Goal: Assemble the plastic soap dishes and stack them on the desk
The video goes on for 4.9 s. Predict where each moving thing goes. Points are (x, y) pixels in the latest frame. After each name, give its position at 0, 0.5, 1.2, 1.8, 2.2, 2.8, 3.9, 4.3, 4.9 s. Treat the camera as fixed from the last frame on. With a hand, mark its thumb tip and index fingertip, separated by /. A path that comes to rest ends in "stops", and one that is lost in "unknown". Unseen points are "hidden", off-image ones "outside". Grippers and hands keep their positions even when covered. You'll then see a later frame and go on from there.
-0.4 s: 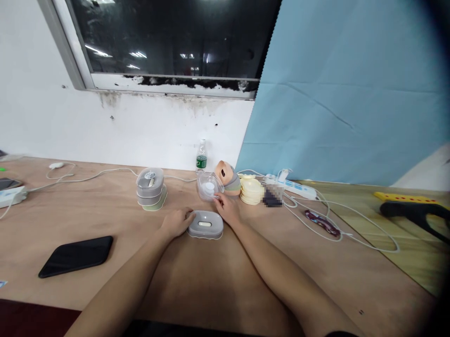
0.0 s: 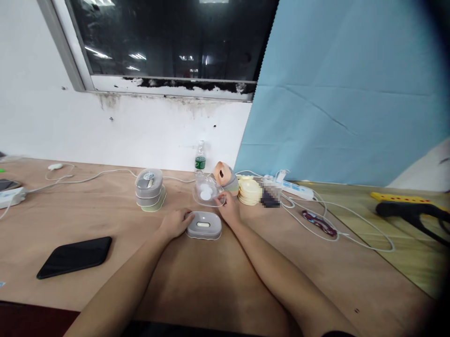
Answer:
cream soap dish base: (204, 238) (204, 238) (204, 238) (198, 229) (189, 230) hidden hidden hidden hidden
gray slotted soap dish insert: (204, 226) (203, 226) (203, 228) (202, 223) (193, 220) (176, 200) (174, 195) (174, 194) (174, 200)
clear soap dish lid: (209, 192) (214, 217) (205, 216) (202, 216) (192, 212) (176, 194) stops
cream soap dish base: hidden hidden hidden hidden hidden (247, 183) (241, 176) (245, 173) (211, 214)
left hand: (194, 214)/(193, 214) (198, 216)/(191, 195) (195, 211)/(185, 225) (192, 210)/(184, 228) (189, 204)/(187, 201) (185, 212)/(188, 202) (183, 210)/(185, 200) (184, 211)/(185, 200) (197, 218)/(193, 196)
right hand: (215, 198)/(218, 196) (220, 216)/(220, 208) (216, 216)/(216, 202) (214, 221)/(214, 208) (209, 232)/(206, 215) (228, 207)/(226, 205) (247, 182)/(248, 180) (253, 177)/(253, 177) (235, 222)/(232, 225)

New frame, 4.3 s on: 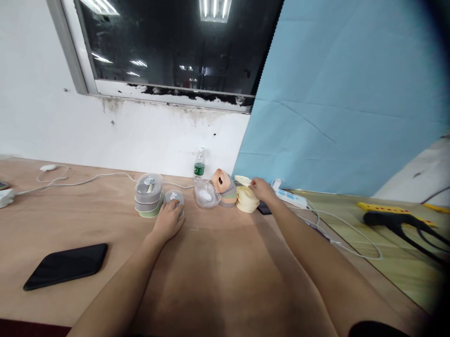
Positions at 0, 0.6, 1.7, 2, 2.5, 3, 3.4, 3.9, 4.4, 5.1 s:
cream soap dish base: (243, 181) (212, 221) (212, 245) (210, 244) (210, 243) (210, 243) (212, 253) (212, 253) (212, 253) (209, 243)
peach slotted soap dish insert: (221, 181) (221, 181) (221, 181) (221, 181) (220, 179) (229, 173) (216, 232) (213, 229) (209, 240) (208, 230)
left hand: (183, 217)/(184, 207) (198, 225)/(193, 203) (203, 237)/(206, 230) (200, 233)/(204, 230) (200, 233)/(204, 229) (201, 231)/(202, 217) (196, 226)/(197, 215) (197, 223)/(186, 235) (199, 228)/(189, 239) (197, 222)/(192, 232)
right hand: (251, 186)/(251, 185) (235, 230)/(232, 233) (223, 218)/(223, 208) (215, 208)/(215, 196) (225, 189)/(221, 183) (232, 184)/(230, 185) (245, 246)/(229, 223) (227, 224)/(233, 235) (219, 232)/(232, 245) (217, 207)/(218, 196)

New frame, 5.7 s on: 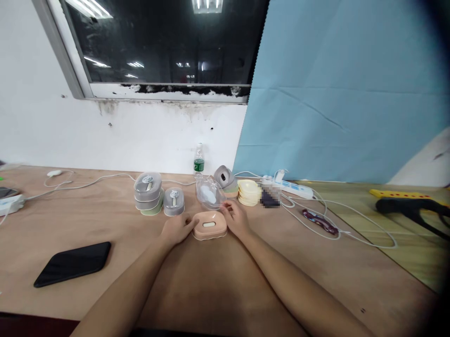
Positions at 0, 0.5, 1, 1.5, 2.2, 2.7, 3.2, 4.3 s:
peach slotted soap dish insert: (210, 225) (211, 230) (212, 228) (212, 226) (214, 226) (206, 220) (182, 199) (173, 194)
clear soap dish lid: (212, 195) (211, 219) (211, 221) (211, 219) (214, 219) (206, 214) (181, 192) (171, 188)
left hand: (197, 218)/(190, 227) (198, 220)/(195, 206) (201, 219)/(199, 213) (200, 216)/(199, 217) (209, 245)/(210, 213) (196, 237)/(201, 206) (188, 209)/(175, 192) (185, 206)/(178, 191)
right hand: (223, 206)/(222, 204) (233, 225)/(228, 220) (222, 215)/(229, 230) (224, 214)/(229, 229) (226, 205)/(224, 200) (222, 199)/(217, 194) (214, 200)/(213, 192) (254, 199)/(257, 190)

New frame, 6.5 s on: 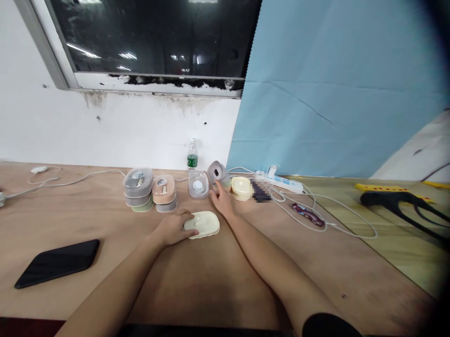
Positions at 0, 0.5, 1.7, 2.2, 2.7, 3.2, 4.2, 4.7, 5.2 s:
cream soap dish base: (202, 224) (201, 225) (200, 225) (196, 237) stops
gray slotted soap dish insert: (217, 172) (215, 174) (206, 198) (202, 217) (200, 223) (197, 226) stops
clear soap dish lid: (198, 184) (198, 184) (198, 184) (198, 184) (198, 184) (194, 184) (195, 210) (196, 219) (197, 220)
left hand: (197, 232)/(196, 218) (197, 232)/(196, 218) (193, 220)/(189, 201) (190, 213)/(187, 202) (189, 214)/(188, 220) (186, 211)/(183, 203) (185, 209)/(181, 193) (187, 213)/(186, 218) (190, 215)/(185, 220)
right hand: (212, 191)/(214, 180) (217, 188)/(219, 185) (220, 216)/(220, 213) (221, 212)/(221, 205) (211, 212)/(209, 215) (204, 198)/(204, 188) (215, 212)/(215, 210) (207, 213)/(218, 222) (207, 218)/(220, 222)

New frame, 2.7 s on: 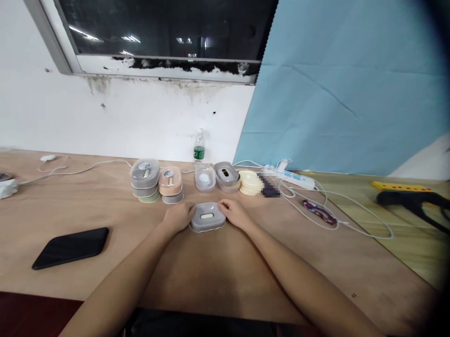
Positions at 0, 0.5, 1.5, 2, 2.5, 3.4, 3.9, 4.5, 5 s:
gray slotted soap dish insert: (207, 216) (204, 219) (204, 219) (204, 220) (205, 221) (204, 219) (209, 210) (172, 173) (168, 175)
clear soap dish lid: (205, 178) (204, 177) (206, 204) (205, 212) (206, 213) (205, 212) (208, 203) (171, 167) (168, 168)
left hand: (196, 207)/(195, 212) (193, 204)/(189, 195) (193, 202)/(188, 185) (194, 205)/(192, 211) (197, 208)/(192, 212) (199, 208)/(191, 212) (183, 192)/(188, 209) (188, 201)/(189, 207) (187, 206)/(189, 203)
right hand: (219, 205)/(216, 208) (212, 191)/(211, 181) (224, 206)/(222, 203) (214, 206)/(225, 216) (215, 211)/(227, 215) (214, 216)/(214, 192) (214, 222)/(213, 198) (165, 179)/(178, 161) (161, 180)/(174, 165)

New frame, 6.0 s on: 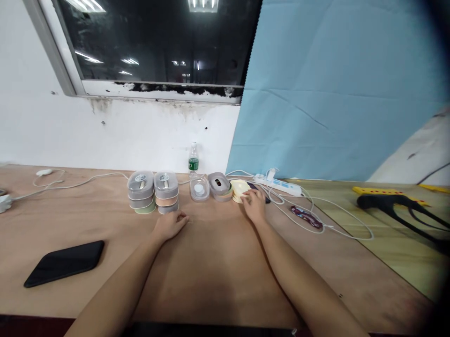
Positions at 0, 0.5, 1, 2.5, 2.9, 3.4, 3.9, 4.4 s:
cream soap dish base: (240, 188) (210, 208) (204, 232) (205, 240) stops
gray slotted soap dish insert: (219, 183) (219, 183) (219, 183) (207, 228) stops
clear soap dish lid: (199, 188) (199, 188) (199, 188) (199, 188) (199, 189) (205, 191) (207, 213) (205, 220)
left hand: (188, 219)/(186, 220) (190, 215)/(187, 202) (194, 223)/(193, 219) (194, 223)/(192, 225) (192, 219)/(189, 212) (193, 216)/(188, 207) (190, 212)/(189, 218) (192, 220)/(185, 231)
right hand: (243, 197)/(243, 195) (230, 209)/(227, 207) (220, 204)/(221, 195) (216, 215)/(226, 221) (199, 202)/(199, 197) (215, 206)/(219, 205) (221, 207)/(225, 216) (216, 213)/(225, 223)

